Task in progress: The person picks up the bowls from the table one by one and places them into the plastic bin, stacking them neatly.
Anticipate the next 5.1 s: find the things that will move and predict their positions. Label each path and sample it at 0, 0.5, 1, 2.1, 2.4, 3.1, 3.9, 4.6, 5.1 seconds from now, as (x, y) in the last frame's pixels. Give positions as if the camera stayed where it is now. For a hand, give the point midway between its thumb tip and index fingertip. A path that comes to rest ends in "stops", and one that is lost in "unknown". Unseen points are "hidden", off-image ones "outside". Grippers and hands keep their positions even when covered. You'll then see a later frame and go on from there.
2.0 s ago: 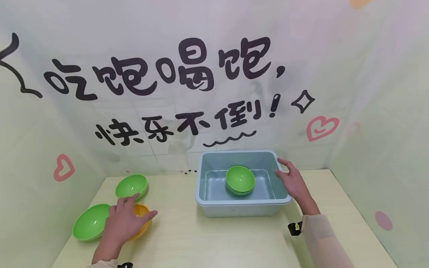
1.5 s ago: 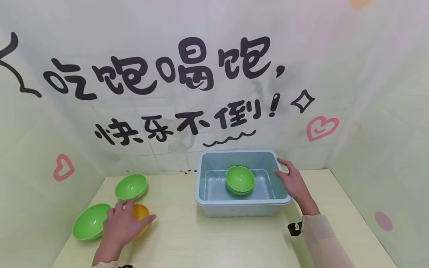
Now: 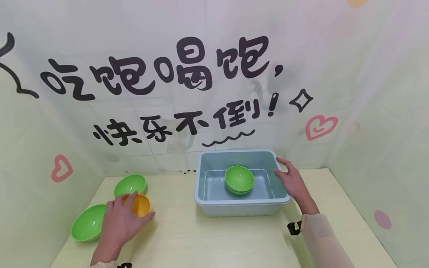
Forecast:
orange plastic bowl: (135, 208) (141, 196) (150, 181) (174, 161) (182, 156) (207, 146) (230, 143) (238, 148) (243, 155)
left hand: (141, 202) (146, 189) (154, 175) (178, 159) (186, 154) (212, 145) (233, 144) (242, 150) (247, 157)

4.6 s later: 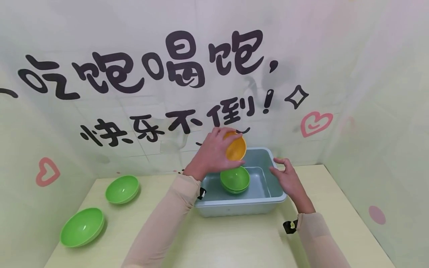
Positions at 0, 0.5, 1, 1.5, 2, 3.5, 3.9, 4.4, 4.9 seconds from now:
orange plastic bowl: (233, 147) (238, 154) (240, 163) (239, 169) (236, 174) (236, 179) stops
left hand: (237, 149) (242, 156) (244, 163) (243, 171) (240, 178) (240, 184) (244, 174) (239, 156) (223, 143)

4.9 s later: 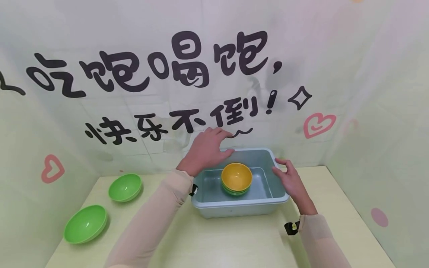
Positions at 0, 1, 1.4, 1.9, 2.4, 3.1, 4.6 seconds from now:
green plastic bowl: (125, 188) (125, 188) (125, 188) (125, 188) (125, 188) (127, 186) (133, 179)
left hand: (226, 143) (182, 144) (161, 152) (146, 161) (134, 170) (131, 179) (134, 176)

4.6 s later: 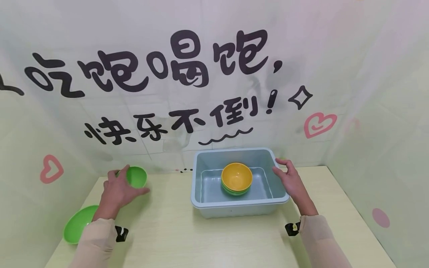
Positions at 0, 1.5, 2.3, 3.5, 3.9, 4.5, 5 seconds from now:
green plastic bowl: (132, 179) (177, 154) (203, 147) (233, 148) (241, 157) (242, 166) (241, 173)
left hand: (134, 176) (179, 154) (204, 147) (233, 149) (242, 157) (243, 168) (241, 175)

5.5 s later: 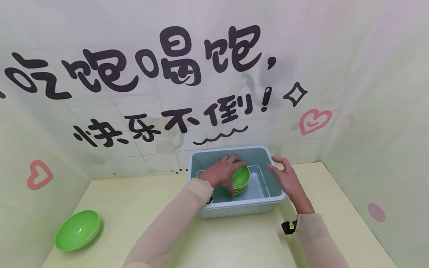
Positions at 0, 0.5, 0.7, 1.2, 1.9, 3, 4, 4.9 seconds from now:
left hand: (236, 180) (237, 179) (240, 173) (241, 151) (194, 142) (118, 175) (87, 207) (85, 215)

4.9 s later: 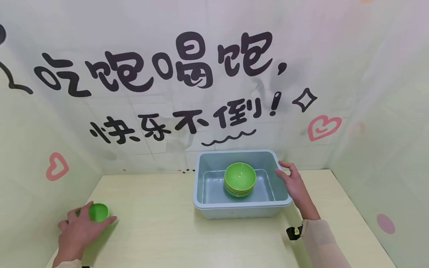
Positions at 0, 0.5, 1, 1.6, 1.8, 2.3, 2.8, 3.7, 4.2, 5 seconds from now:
green plastic bowl: (90, 219) (94, 213) (110, 197) (135, 170) (148, 164) (169, 152) (195, 148) (226, 150) (230, 149) (240, 156)
left hand: (97, 208) (99, 203) (115, 188) (142, 165) (153, 160) (175, 150) (201, 147) (231, 150) (234, 148) (244, 156)

